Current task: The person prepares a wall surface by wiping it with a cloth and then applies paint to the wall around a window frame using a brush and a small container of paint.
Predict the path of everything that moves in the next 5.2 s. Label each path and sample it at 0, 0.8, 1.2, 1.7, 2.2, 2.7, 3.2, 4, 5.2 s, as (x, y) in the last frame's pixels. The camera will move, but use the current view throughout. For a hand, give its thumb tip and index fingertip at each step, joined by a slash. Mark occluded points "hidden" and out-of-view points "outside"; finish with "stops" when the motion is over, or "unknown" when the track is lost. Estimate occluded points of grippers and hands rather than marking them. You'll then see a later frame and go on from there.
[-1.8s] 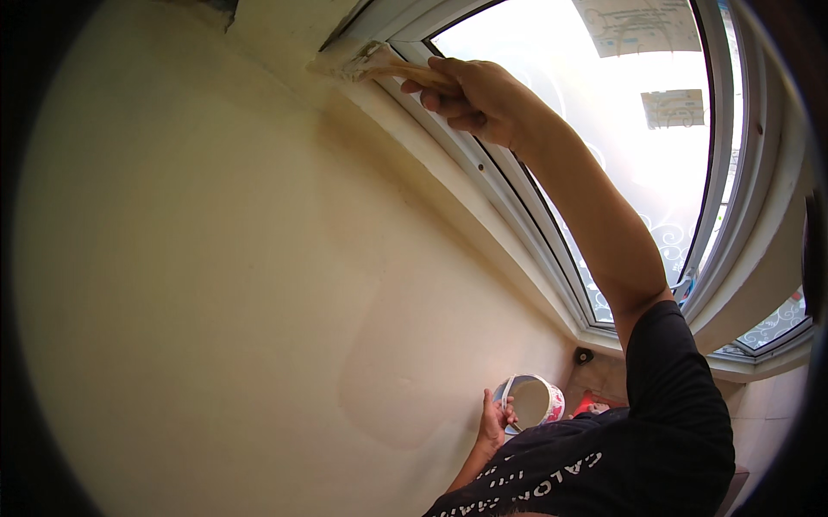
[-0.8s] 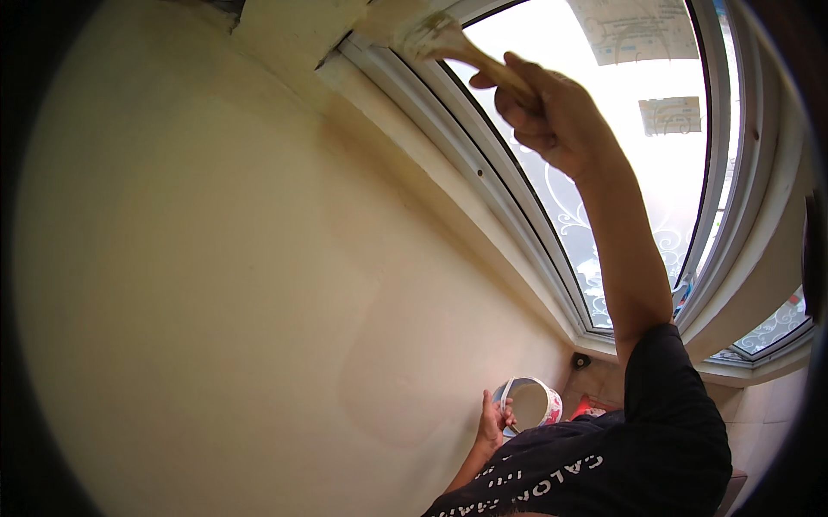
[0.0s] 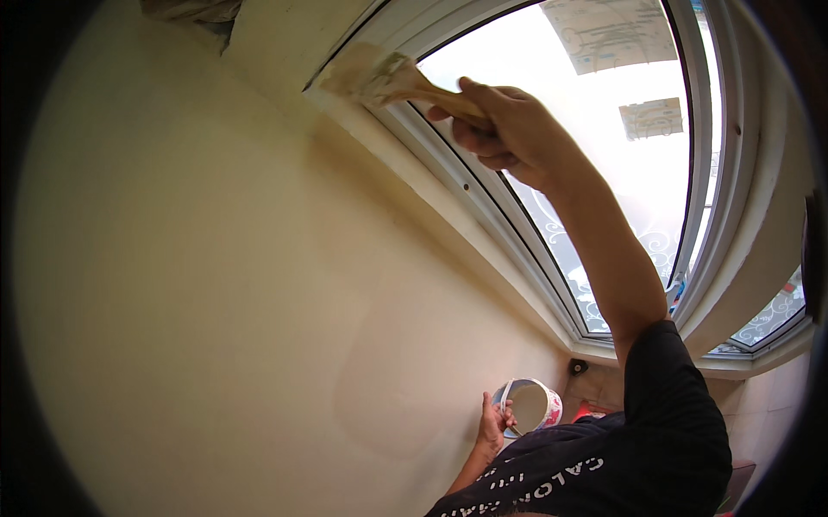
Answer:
wooden-handled paintbrush: (408, 83) (374, 116) (402, 45) (410, 33) (378, 64) (448, 73) outside (471, 2) outside
left hand: (482, 393)/(511, 402) (484, 392)/(512, 400) (484, 391)/(513, 400) (486, 390)/(514, 400) (489, 387)/(516, 398) (496, 382)/(522, 394) (502, 379)/(525, 393) stops
right hand: (464, 77)/(434, 115) (422, 130)/(423, 120) (457, 80)/(452, 67) (471, 68)/(463, 57) (459, 92)/(450, 90) (504, 152)/(512, 113) (633, 47)/(646, 14) (535, 76)/(533, 41) (558, 60)/(553, 38)

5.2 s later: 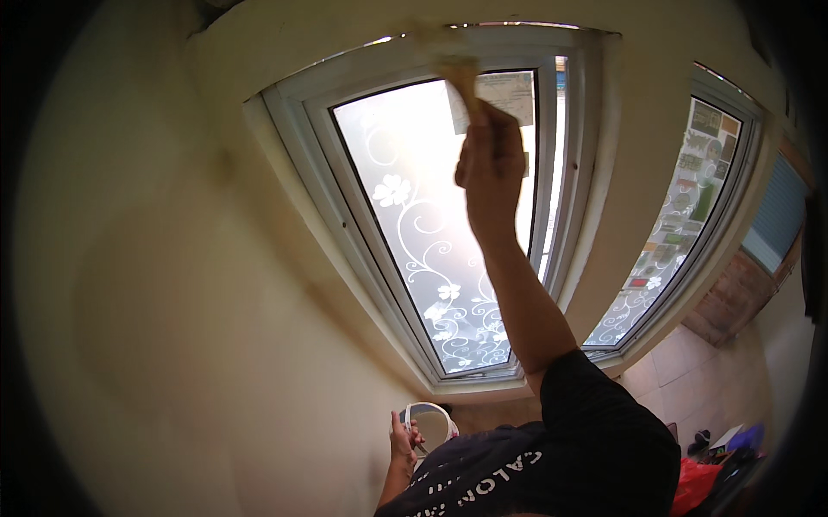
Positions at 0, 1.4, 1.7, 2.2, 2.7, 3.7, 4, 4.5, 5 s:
wooden-handled paintbrush: (458, 74) (422, 415) (425, 417) (423, 407) (445, 393) (436, 369) (450, 383) (407, 274) (344, 141)
left hand: (391, 413)/(415, 423) (371, 410)/(410, 412) (370, 410)/(412, 412) (367, 410)/(409, 411) (365, 413)/(406, 412) (371, 418)/(411, 417) (368, 419)/(407, 416) (382, 416)/(414, 419) (385, 422)/(416, 428)
right hand: (476, 122)/(472, 110) (421, 411)/(427, 408) (417, 411)/(428, 412) (425, 398)/(430, 398) (466, 371)/(460, 377) (463, 355)/(450, 363) (475, 366)/(465, 367) (446, 281)/(439, 274) (369, 167)/(368, 151)

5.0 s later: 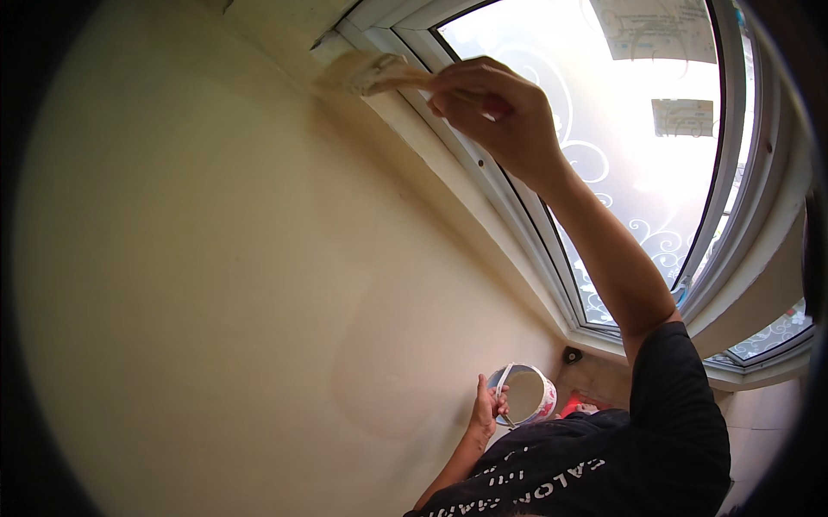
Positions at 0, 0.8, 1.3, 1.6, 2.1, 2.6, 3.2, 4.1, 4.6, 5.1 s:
wooden-handled paintbrush: (395, 75) (402, 34) (400, 33) (432, 40) (552, 7) outside outside hidden outside hidden
left hand: (478, 375)/(508, 389) (478, 378)/(506, 390) (478, 378)/(506, 390) (479, 378)/(507, 390) (479, 377)/(507, 389) (481, 374)/(508, 387) (482, 369)/(508, 384) (491, 358)/(514, 376) (494, 353)/(516, 373) (496, 352)/(518, 373)
right hand: (445, 104)/(437, 83) (444, 58)/(433, 39) (436, 48)/(428, 36) (474, 70)/(469, 49) (538, 22)/outside (483, 27)/(477, 7) (539, 45)/(531, 13) unknown

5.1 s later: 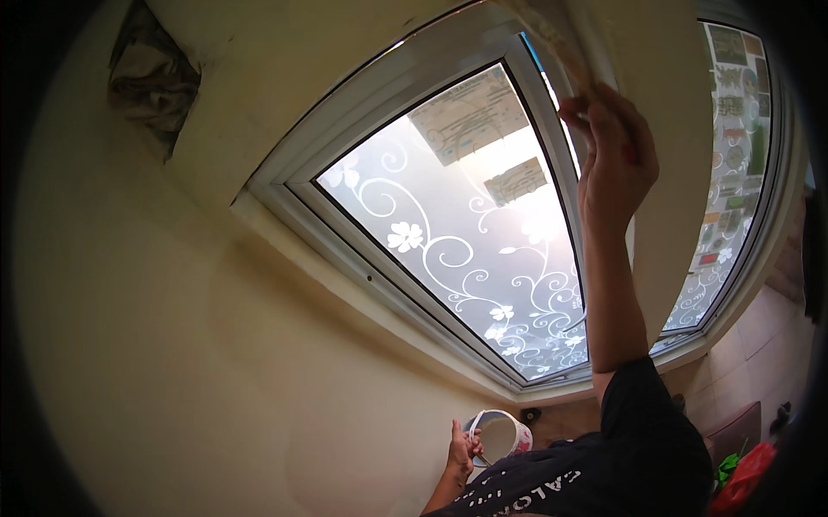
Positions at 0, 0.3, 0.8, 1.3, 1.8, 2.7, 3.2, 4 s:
wooden-handled paintbrush: (567, 54) (457, 80) (621, 64) (496, 58) outside (441, 9) outside outside
left hand: (452, 420)/(480, 431) (455, 418)/(481, 430) (458, 414)/(483, 427) (461, 415)/(485, 427) (466, 414)/(489, 427) (472, 407)/(495, 421) (470, 412)/(491, 425) (463, 424)/(485, 436)
right hand: (593, 106)/(595, 87) (514, 128)/(514, 107) (633, 134)/(642, 110) (503, 135)/(510, 84) (615, 26)/(605, 12) (498, 11)/(495, 8) (546, 14)/outside outside

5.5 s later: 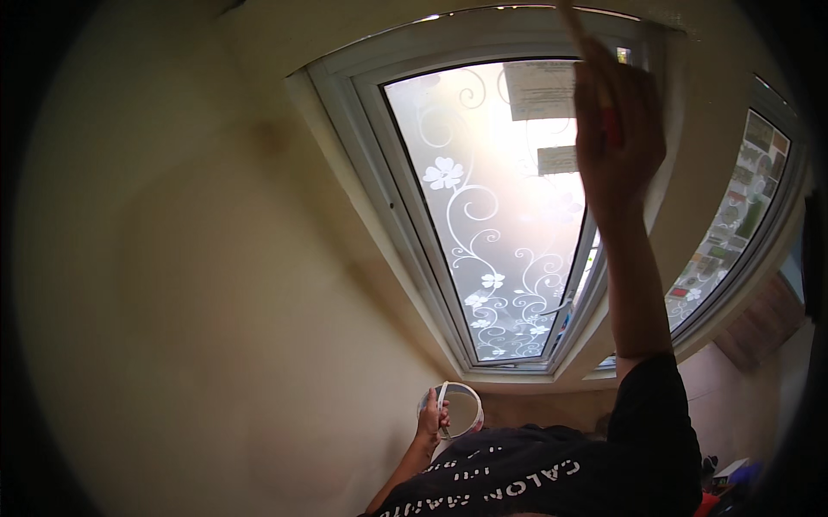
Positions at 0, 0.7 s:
wooden-handled paintbrush: (578, 32) (476, 328)
left hand: (430, 389)/(448, 403) (413, 399)/(438, 409)
right hand: (580, 73)/(586, 46) (502, 316)/(492, 321)

